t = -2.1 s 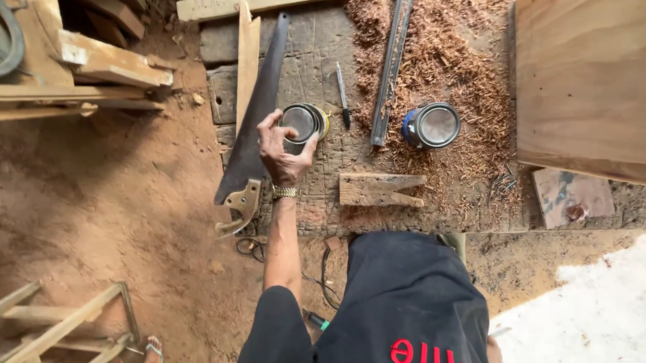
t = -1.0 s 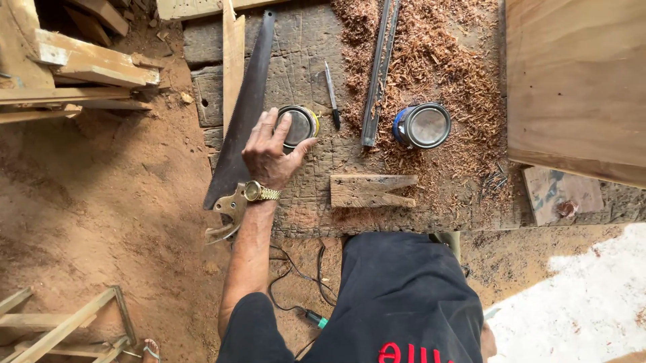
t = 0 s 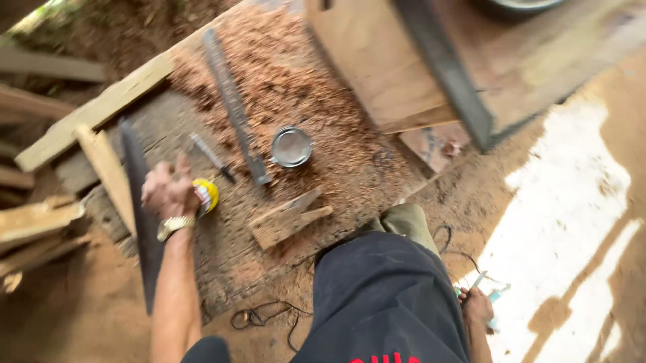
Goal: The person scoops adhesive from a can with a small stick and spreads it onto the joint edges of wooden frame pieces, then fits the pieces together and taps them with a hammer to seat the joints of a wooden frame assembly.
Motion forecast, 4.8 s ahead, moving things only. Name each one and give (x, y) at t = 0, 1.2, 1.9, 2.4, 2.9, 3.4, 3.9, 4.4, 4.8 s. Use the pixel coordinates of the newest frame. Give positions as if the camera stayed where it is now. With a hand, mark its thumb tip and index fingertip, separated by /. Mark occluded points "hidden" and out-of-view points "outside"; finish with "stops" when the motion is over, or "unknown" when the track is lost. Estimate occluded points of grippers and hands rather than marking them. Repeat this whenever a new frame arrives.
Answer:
thin flat metal blade: (472, 287) (561, 215) (594, 116) (630, 81) (608, 70) (581, 117) (543, 177) (493, 210) (478, 208)
small round wooden knob: hidden (578, 43) (574, 35) (572, 28) (561, 33) (580, 65) (477, 161) (421, 187) (420, 191)
left hand: (182, 152)/(170, 168) (585, 22)/(574, 33) (556, 20)/(526, 38) (593, 18)/(563, 29) (582, 22)/(548, 39) (594, 69)/(571, 65) (485, 167)/(475, 156) (427, 190)/(424, 178) (425, 195)/(419, 184)
right hand: (466, 287)/(465, 286) (562, 207)/(564, 205) (596, 118)/(596, 116) (621, 76)/(618, 72) (604, 55)/(600, 53) (589, 116)/(581, 113) (534, 173)/(538, 163) (480, 203)/(476, 194) (466, 199)/(461, 191)

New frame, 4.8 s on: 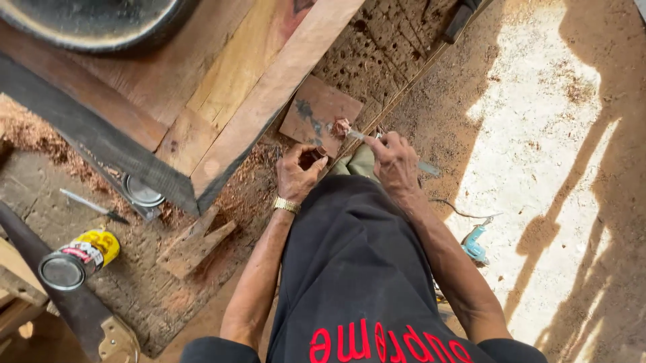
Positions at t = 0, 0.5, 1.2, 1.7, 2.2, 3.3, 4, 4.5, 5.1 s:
thin flat metal blade: (392, 151) (393, 141) (384, 142) (385, 145) (385, 141) (393, 133) (405, 128) (415, 120) (414, 117)
small round wooden knob: (318, 154) (324, 139) (325, 132) (331, 125) (339, 128) (345, 119) (362, 115) (371, 101) (371, 101)
left hand: (324, 157)/(316, 147) (332, 143)/(321, 136) (328, 140)/(321, 130) (330, 133)/(328, 121) (338, 135)/(336, 123) (353, 125)/(341, 118) (370, 121)/(363, 109) (368, 107)/(363, 100) (364, 103)/(363, 100)
right hand: (377, 145)/(368, 138) (382, 144)/(372, 134) (374, 143)/(368, 133) (381, 135)/(372, 128) (375, 141)/(370, 129) (383, 135)/(379, 122) (395, 130)/(391, 119) (409, 120)/(404, 108) (405, 115)/(399, 103)

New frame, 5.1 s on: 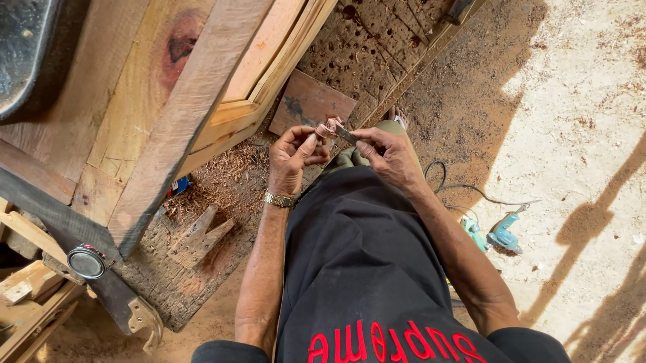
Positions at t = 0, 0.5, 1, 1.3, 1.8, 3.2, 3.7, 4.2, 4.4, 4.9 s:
thin flat metal blade: (367, 147) (365, 150) (364, 151) (362, 151) (364, 150) (385, 149) (381, 150) (380, 150) (380, 150) (373, 142)
left hand: (313, 138)/(315, 132) (310, 134)/(317, 133) (318, 139)/(316, 133) (325, 145)/(315, 136) (325, 146)/(316, 137) (321, 143)/(308, 134) (310, 136)/(304, 134) (314, 138)/(306, 129) (318, 141)/(308, 128) (309, 134)/(311, 129)

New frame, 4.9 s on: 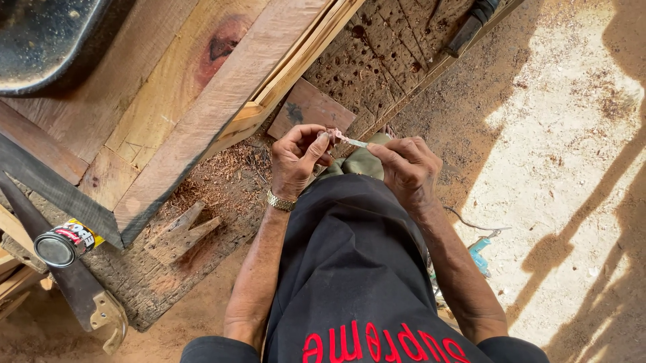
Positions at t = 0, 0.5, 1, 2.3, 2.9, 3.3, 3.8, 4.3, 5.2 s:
left hand: (325, 138)/(326, 133) (329, 142)/(328, 128) (335, 143)/(333, 126) (325, 135)/(324, 122) (330, 136)/(330, 126) (328, 131)/(327, 132) (320, 127)/(320, 137) (315, 126)/(317, 141) (312, 124)/(316, 138)

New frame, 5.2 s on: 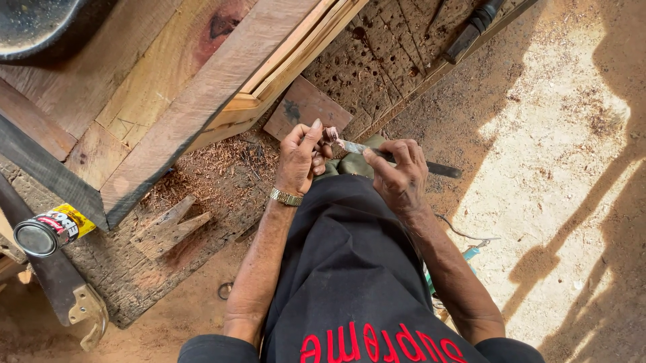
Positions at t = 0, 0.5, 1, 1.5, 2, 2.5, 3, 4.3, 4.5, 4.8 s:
thin flat metal blade: (396, 158) (395, 154) (384, 159) (384, 161) (383, 160) (380, 172) (396, 94) (391, 55) (386, 52) (380, 51)
small round wooden knob: (328, 134) (325, 134) (326, 135) (337, 144) (331, 143) (331, 133) (321, 69) (304, 33) stops
left hand: (316, 123)/(320, 137) (308, 120)/(327, 133) (311, 125)/(327, 131) (330, 146)/(334, 129) (323, 144)/(328, 127) (326, 138)/(325, 122) (329, 77)/(319, 64) (312, 42)/(302, 30) stops
right hand: (377, 160)/(367, 152) (375, 153)/(371, 151) (365, 162)/(369, 143) (372, 159)/(371, 145) (374, 158)/(374, 150) (372, 169)/(368, 161) (393, 93)/(398, 71) (387, 60)/(380, 40) (384, 58)/(376, 39) (378, 51)/(369, 35)

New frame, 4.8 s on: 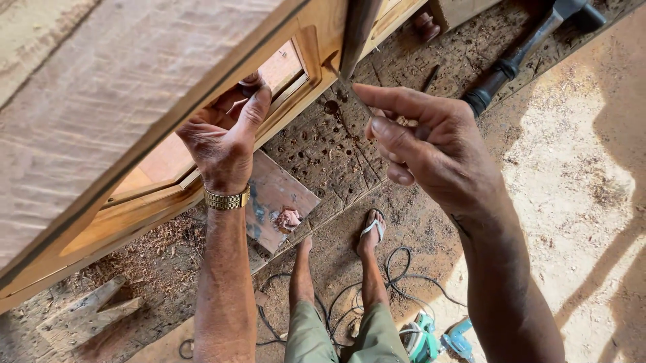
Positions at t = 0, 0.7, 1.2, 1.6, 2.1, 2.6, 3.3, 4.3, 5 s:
thin flat metal blade: (382, 121) (381, 121) (374, 116) (349, 104) (364, 114) (380, 102) (382, 110) (379, 131) (369, 122)
left hand: (264, 91)/(246, 74) (261, 94)/(250, 83) (263, 95)/(255, 90) (264, 99)/(257, 115) (274, 106)/(267, 104) (272, 114)/(261, 111) (272, 119)/(269, 115) (274, 89)/(266, 115) (267, 90)/(254, 79)
right hand: (378, 125)/(362, 89) (383, 135)/(367, 100) (375, 122)/(359, 93) (341, 124)/(341, 95) (366, 140)/(358, 107) (378, 128)/(367, 91) (380, 118)/(377, 103) (361, 115)/(370, 101) (370, 131)/(374, 109)

